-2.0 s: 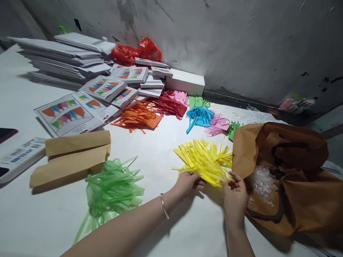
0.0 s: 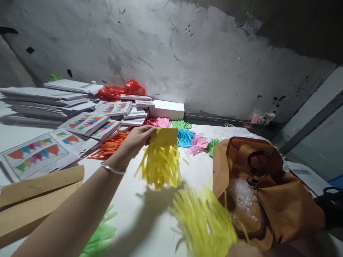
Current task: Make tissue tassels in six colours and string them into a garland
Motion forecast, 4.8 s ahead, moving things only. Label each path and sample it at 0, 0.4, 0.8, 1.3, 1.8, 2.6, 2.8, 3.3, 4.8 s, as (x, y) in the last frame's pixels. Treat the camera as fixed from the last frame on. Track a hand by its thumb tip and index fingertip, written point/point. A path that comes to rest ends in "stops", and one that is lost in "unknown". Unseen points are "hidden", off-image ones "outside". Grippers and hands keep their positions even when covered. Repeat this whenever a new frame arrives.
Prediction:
folded stack of yellow fringed tissue: (162, 156) (205, 116) (209, 144) stops
yellow fringed tissue tassel sheet: (206, 225) (197, 217) (197, 222) (196, 226) (175, 207) (156, 251) (155, 239) (172, 248) (165, 237)
left hand: (162, 130)/(161, 134) (209, 116)/(209, 117) (214, 159)/(214, 154) (176, 221)/(173, 223) (120, 202)/(137, 185) (143, 239)/(143, 218) outside/(171, 241) outside/(166, 242) (157, 239)/(159, 230)
right hand: (224, 232)/(221, 229) (201, 197)/(205, 204) (204, 227)/(202, 216) (203, 207)/(198, 211) (185, 230)/(177, 226) outside outside/(158, 256) (212, 243)/(212, 230) (173, 246)/(167, 249)

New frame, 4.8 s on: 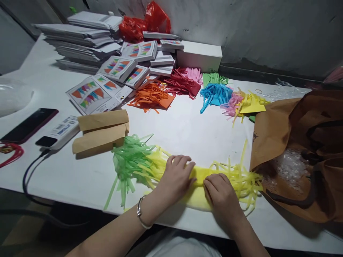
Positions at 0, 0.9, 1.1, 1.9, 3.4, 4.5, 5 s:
yellow fringed tissue tassel sheet: (200, 177) (198, 179) (198, 178) (194, 182) (196, 186) (198, 184) (233, 182)
left hand: (192, 177)/(194, 171) (187, 174)/(184, 178) (187, 172)/(183, 176) (189, 182)/(186, 187) (187, 184)/(188, 187) (193, 183)/(191, 188) (198, 191)/(201, 184)
right hand: (208, 185)/(202, 186) (210, 183)/(209, 187) (211, 179)/(211, 183) (199, 188)/(196, 190) (207, 189)/(202, 192) (204, 187)/(198, 186) (286, 199)/(282, 194)

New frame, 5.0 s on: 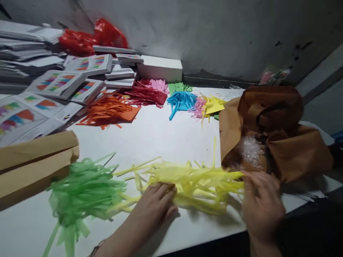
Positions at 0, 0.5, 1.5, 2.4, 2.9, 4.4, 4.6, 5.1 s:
yellow fringed tissue tassel sheet: (206, 180) outside (261, 223) (259, 230) (201, 248) outside outside (73, 196)
yellow fringed tissue tassel sheet: (180, 191) (180, 191) (180, 191) (180, 191) (180, 191) (180, 191) (180, 191) (166, 186)
left hand: (175, 203)/(178, 194) outside (239, 171)/(239, 176) (253, 186)/(246, 188) (197, 215)/(196, 228) (166, 242)/(170, 252) (141, 240)/(147, 247) (128, 209)/(130, 185)
right hand: (248, 179)/(244, 176) outside/(251, 255) (260, 219)/(249, 219) (259, 220)/(249, 214) (208, 233)/(200, 233) (178, 245)/(173, 254) (176, 248)/(170, 245) (178, 203)/(169, 196)

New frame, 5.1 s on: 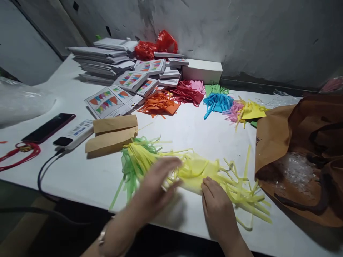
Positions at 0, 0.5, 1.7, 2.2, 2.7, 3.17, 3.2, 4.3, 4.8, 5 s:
yellow fringed tissue tassel sheet: (198, 175) (202, 190) (206, 185) (202, 190) (202, 188) (199, 191) (198, 191) (198, 194) (201, 200) (204, 201)
left hand: (176, 180)/(180, 162) (187, 179)/(188, 165) (195, 184)/(200, 180) (188, 186)/(190, 192) (189, 180)/(186, 187) (194, 189)/(194, 194) (194, 189)/(194, 194) (193, 190)/(192, 195) (196, 195)/(192, 200) (192, 192)/(192, 197)
right hand: (207, 193)/(199, 185) (224, 212)/(213, 203) (213, 193)/(205, 192) (217, 195)/(213, 198) (214, 185)/(212, 184) (204, 194)/(199, 191) (205, 194)/(199, 193) (206, 198)/(200, 201) (211, 202)/(207, 206) (219, 203)/(215, 204)

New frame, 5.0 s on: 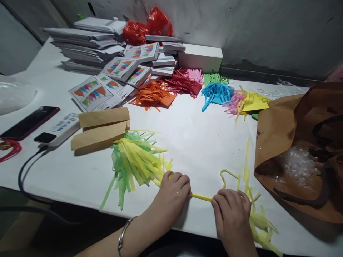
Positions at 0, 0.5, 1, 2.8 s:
yellow fringed tissue tassel sheet: (202, 198) (201, 197) (206, 241) (277, 243)
left hand: (189, 189)/(189, 194) (196, 193)/(194, 197) (220, 232)/(213, 229) (274, 177)/(278, 179)
right hand: (217, 200)/(213, 202) (209, 201)/(201, 199) (224, 226)/(217, 223) (296, 250)/(276, 242)

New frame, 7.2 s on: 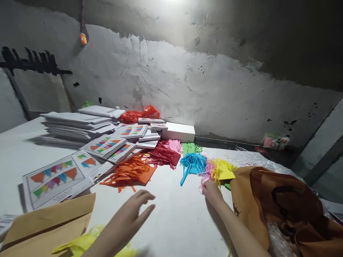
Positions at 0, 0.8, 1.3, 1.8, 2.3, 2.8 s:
pink fringed tissue sheets: (208, 173) (201, 224) (189, 244) outside outside outside
left hand: (155, 204)/(155, 202) (199, 207)/(198, 199) (185, 214)/(177, 199) outside outside/(195, 254) outside
right hand: (199, 190)/(201, 187) (211, 229)/(205, 228) (203, 255)/(196, 253) outside outside outside

